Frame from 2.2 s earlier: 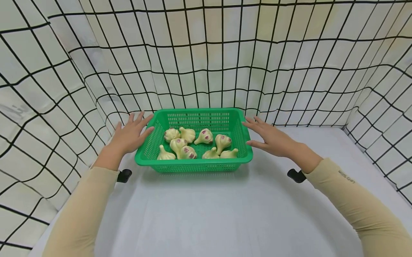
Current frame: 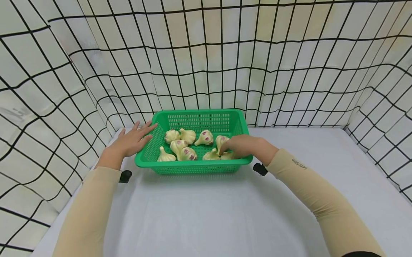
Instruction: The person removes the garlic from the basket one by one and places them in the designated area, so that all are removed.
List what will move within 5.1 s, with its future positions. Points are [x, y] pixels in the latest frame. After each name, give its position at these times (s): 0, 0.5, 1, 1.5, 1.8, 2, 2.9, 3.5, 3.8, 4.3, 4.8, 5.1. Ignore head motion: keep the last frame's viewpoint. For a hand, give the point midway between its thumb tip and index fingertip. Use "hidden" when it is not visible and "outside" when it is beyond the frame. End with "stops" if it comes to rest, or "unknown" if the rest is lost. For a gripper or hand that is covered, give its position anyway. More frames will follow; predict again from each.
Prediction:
pale garlic bulb: [227, 156] [227, 156] [228, 154] [229, 151] [230, 148] [231, 146] [239, 138] [246, 133] [253, 129] [265, 125] [277, 124] [281, 128]
right hand: [217, 157] [215, 158] [218, 156] [220, 153] [220, 150] [221, 148] [228, 138] [237, 132] [244, 129] [255, 123] [268, 122] [272, 126]

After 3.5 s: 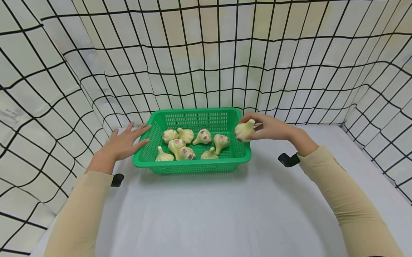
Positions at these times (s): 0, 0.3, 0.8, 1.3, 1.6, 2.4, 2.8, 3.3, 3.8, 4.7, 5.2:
pale garlic bulb: [244, 131] [251, 128] [262, 124] [274, 122] [279, 126] [292, 127] [298, 129] [307, 132] [308, 134] [309, 138] [309, 139]
right hand: [236, 131] [242, 128] [253, 122] [266, 120] [270, 124] [284, 125] [291, 126] [301, 128] [302, 130] [305, 133] [301, 134]

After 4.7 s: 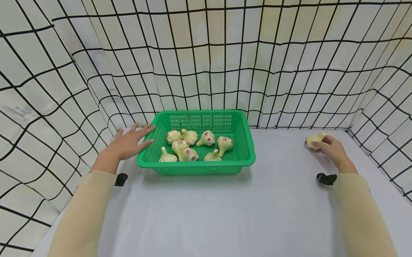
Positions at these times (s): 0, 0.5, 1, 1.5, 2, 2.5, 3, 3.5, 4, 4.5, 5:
right hand: [309, 137] [306, 139] [308, 140] [316, 140] [321, 136] [320, 130] [310, 127] [294, 124] [273, 125] [255, 126] [235, 131]

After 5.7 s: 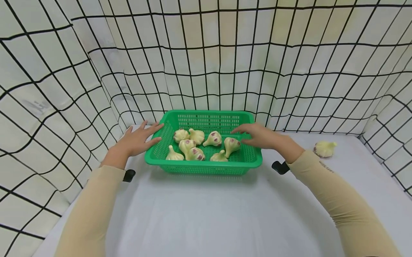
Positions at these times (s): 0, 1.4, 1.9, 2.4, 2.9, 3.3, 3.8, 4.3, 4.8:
pale garlic bulb: [231, 146] [231, 146] [231, 146] [231, 146] [233, 145] [234, 142] [237, 137] [243, 136] [253, 136]
right hand: [228, 138] [222, 143] [221, 145] [222, 145] [224, 145] [224, 143] [230, 137] [236, 137] [245, 137]

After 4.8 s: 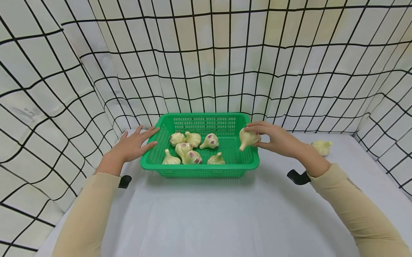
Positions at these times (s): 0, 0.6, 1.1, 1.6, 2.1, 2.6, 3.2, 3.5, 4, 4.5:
pale garlic bulb: [249, 137] [263, 136] [276, 135] [288, 134] [303, 131] [319, 128] [343, 129] [350, 131] [354, 137] [351, 142]
right hand: [242, 139] [257, 137] [268, 135] [282, 134] [296, 131] [312, 128] [335, 128] [343, 129] [345, 135] [344, 140]

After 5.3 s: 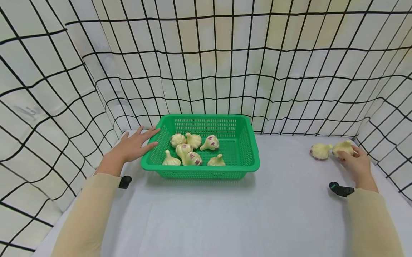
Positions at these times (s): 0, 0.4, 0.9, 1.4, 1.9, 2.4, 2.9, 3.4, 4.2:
right hand: [335, 148] [335, 149] [333, 148] [334, 149] [335, 148] [337, 149] [345, 149] [351, 143] [332, 123]

